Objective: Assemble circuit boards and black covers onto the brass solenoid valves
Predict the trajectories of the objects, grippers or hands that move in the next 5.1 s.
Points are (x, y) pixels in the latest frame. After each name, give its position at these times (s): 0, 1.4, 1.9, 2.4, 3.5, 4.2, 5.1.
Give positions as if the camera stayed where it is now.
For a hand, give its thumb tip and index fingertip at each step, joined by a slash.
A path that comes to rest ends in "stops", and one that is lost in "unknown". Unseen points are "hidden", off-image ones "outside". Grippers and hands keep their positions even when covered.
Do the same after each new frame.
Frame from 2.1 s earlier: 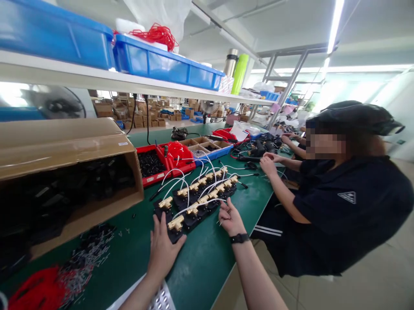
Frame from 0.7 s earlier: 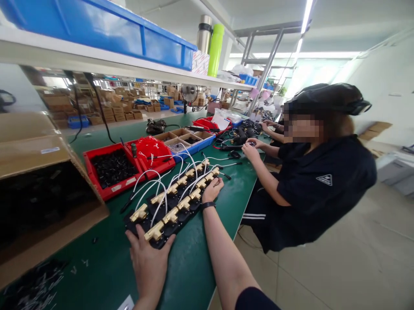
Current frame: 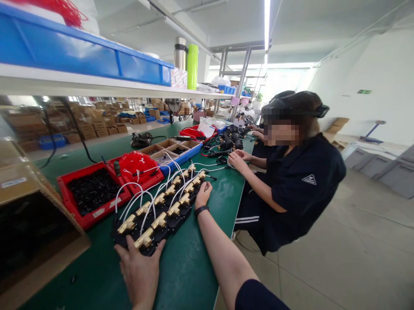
solenoid valve with green circuit board and white cable: hidden (217, 214) (207, 225) (189, 235) hidden hidden hidden
black tweezers: hidden (267, 188) hidden hidden hidden outside hidden
left hand: (162, 237)/(128, 237) (112, 276)/(98, 267) unknown
right hand: (206, 184)/(207, 183) (256, 179)/(238, 190) (215, 187)/(214, 185) (187, 211)/(196, 220) unknown

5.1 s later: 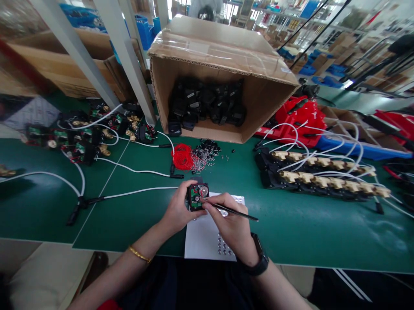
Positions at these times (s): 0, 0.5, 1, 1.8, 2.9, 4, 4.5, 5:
solenoid valve with green circuit board and white cable: (198, 196) (199, 193) (200, 190) (198, 188) (213, 238) (209, 239) (208, 239) (205, 199)
black tweezers: (232, 211) (223, 225) (219, 229) (251, 201) (249, 217) (250, 219) (250, 219) (258, 221)
left hand: (206, 208)/(196, 184) (204, 203)/(198, 182) (203, 199)/(199, 180) (204, 195)/(194, 181) (217, 262)/(223, 238) (210, 252)/(220, 237) (211, 253)/(221, 236) (212, 220)/(204, 185)
right hand: (206, 205)/(204, 204) (206, 206)/(201, 203) (206, 204)/(201, 198) (239, 196)/(237, 195) (238, 209)/(238, 211) (239, 212)/(238, 215) (238, 213)/(238, 216) (248, 213)/(249, 213)

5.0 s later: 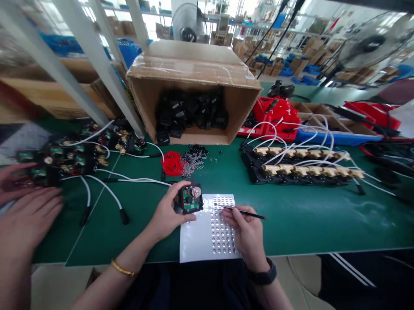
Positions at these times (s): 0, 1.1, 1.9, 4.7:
black tweezers: (243, 213) (222, 194) (221, 194) (393, 213)
right hand: (233, 206)/(235, 207) (212, 194)/(214, 193) (210, 193)/(213, 194) outside/(402, 213)

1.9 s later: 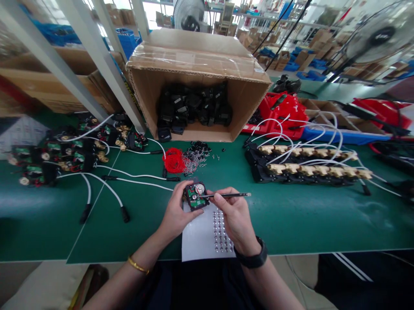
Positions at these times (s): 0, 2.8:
black tweezers: (226, 195) (402, 217)
right hand: (215, 194)/(218, 194) outside/(412, 217)

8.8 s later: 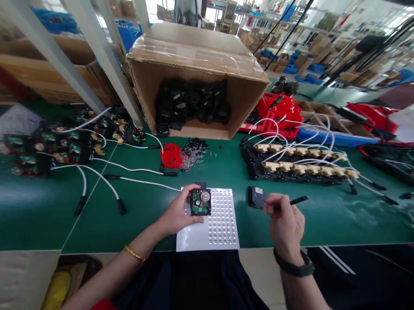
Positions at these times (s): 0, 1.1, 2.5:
solenoid valve with green circuit board and white cable: (200, 201) (210, 202) (198, 197)
black tweezers: hidden (237, 188) (216, 195)
black plastic valve cover: (257, 197) (230, 198) (198, 194)
left hand: (204, 222)/(200, 189) (217, 220)/(209, 187) (198, 193)/(201, 180)

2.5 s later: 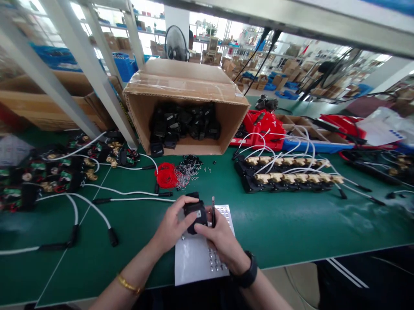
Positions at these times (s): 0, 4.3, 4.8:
right hand: (197, 226)/(201, 209) (212, 212)/(210, 211) (211, 218)/(208, 214)

